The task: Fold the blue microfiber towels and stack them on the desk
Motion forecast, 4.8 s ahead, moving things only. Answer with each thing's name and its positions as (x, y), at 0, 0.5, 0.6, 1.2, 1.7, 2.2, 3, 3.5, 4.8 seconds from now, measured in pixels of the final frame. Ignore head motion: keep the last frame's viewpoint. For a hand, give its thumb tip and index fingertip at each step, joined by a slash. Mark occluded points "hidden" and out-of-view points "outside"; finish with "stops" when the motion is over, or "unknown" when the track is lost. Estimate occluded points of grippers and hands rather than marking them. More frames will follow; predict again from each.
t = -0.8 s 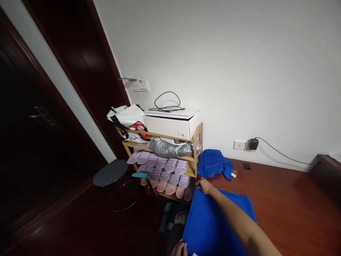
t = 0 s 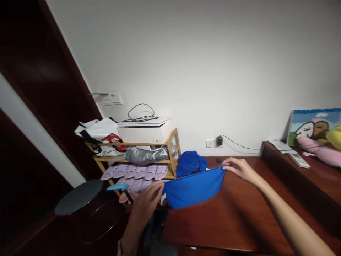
blue microfiber towel: (194, 188) (230, 205) (232, 202) (237, 200) (223, 211) (222, 205) stops
left hand: (161, 189)/(165, 185) (178, 171)/(182, 169) (180, 171)/(183, 169) (184, 174)/(185, 175) (200, 177)/(201, 177) (214, 195)/(214, 187) (210, 187)/(210, 180) (209, 186)/(207, 179) (208, 201)/(207, 192)
right hand: (224, 168)/(222, 165) (253, 178)/(249, 174) (256, 178)/(253, 175) (279, 186)/(277, 184) (235, 178)/(234, 178) (224, 193)/(225, 185) (227, 187)/(228, 180) (228, 185)/(230, 179) (225, 197)/(227, 187)

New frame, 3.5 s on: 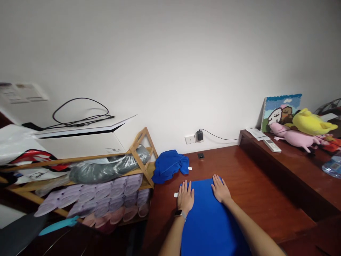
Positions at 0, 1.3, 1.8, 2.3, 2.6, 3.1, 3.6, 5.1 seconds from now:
left hand: (192, 189)/(190, 181) (192, 209)/(191, 197) (190, 191)/(189, 183) (201, 199)/(200, 189) (186, 195)/(185, 186) (188, 196)/(187, 187) (208, 221)/(208, 206) (209, 198)/(208, 188)
right hand: (212, 184)/(213, 176) (210, 198)/(210, 186) (215, 191)/(215, 181) (209, 193)/(211, 184) (213, 190)/(214, 181) (211, 191)/(211, 182) (213, 216)/(211, 202) (211, 196)/(210, 186)

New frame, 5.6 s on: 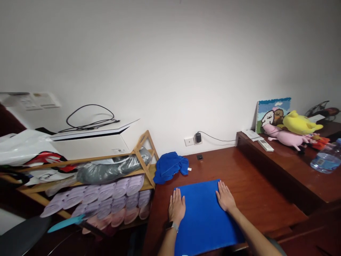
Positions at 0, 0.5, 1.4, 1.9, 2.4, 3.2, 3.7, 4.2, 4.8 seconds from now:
left hand: (182, 197)/(179, 189) (205, 194)/(204, 185) (194, 196)/(192, 186) (187, 195)/(182, 186) (182, 203)/(180, 193) (187, 214)/(184, 202) (189, 225)/(185, 210) (200, 222)/(200, 208) (200, 202)/(199, 191)
right hand: (216, 191)/(219, 183) (216, 191)/(219, 183) (207, 192)/(208, 182) (214, 189)/(216, 180) (211, 194)/(213, 184) (213, 206)/(213, 194) (223, 211)/(224, 198) (209, 219)/(208, 205) (202, 201)/(203, 191)

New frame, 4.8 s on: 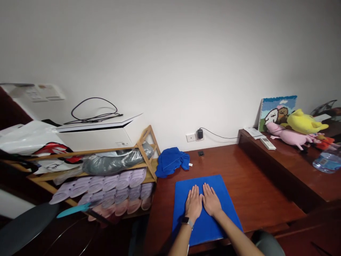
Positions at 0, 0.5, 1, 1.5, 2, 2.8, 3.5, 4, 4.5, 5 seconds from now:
left hand: (200, 196)/(200, 185) (191, 192)/(190, 183) (185, 190)/(185, 181) (185, 189)/(185, 181) (190, 190)/(189, 180) (188, 188)/(187, 181) (192, 187)/(191, 180) (199, 187)/(198, 178) (186, 188)/(184, 181) (189, 190)/(188, 182)
right hand: (202, 195)/(203, 186) (209, 187)/(210, 178) (215, 184)/(217, 176) (204, 191)/(205, 182) (213, 192)/(215, 183) (214, 184)/(215, 176) (215, 184)/(216, 176) (215, 184)/(216, 176) (214, 183)/(216, 176) (211, 185)/(211, 177)

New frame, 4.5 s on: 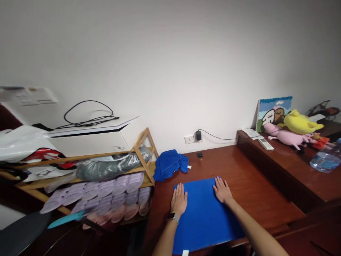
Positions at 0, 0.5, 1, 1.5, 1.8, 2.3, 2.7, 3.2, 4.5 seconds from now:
blue microfiber towel: (204, 213) (204, 213) (204, 213) (204, 213) (204, 213) (204, 213) (204, 213) (204, 213) (226, 177)
left hand: (185, 192)/(183, 184) (188, 194)/(187, 185) (201, 202)/(201, 192) (194, 213)/(193, 199) (193, 229)/(190, 213) (200, 211)/(200, 199) (188, 205)/(186, 193) (178, 192)/(176, 185) (163, 195)/(163, 189)
right hand: (213, 186)/(215, 178) (210, 187)/(211, 179) (204, 198)/(204, 188) (210, 207)/(210, 194) (219, 218)/(220, 203) (204, 207)/(204, 195) (213, 193)/(214, 184) (215, 184)/(216, 176) (222, 196)/(224, 185)

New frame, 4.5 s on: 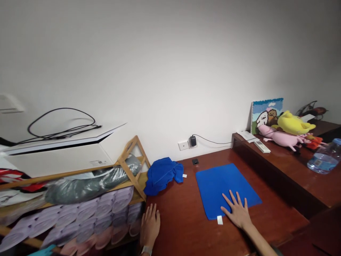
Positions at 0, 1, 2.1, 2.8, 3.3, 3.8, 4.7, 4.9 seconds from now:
blue microfiber towel: (225, 188) (226, 161) (224, 168) stops
blue microfiber towel: (163, 175) (163, 175) (164, 176) (159, 164) (184, 198) (220, 254) outside outside
right hand: (221, 206)/(223, 193) (223, 173)/(225, 166) (179, 171)/(178, 169) (169, 140)/(169, 139) (171, 150)/(175, 145) (223, 182)/(229, 175) (313, 215)/(304, 207) (292, 201)/(290, 197)

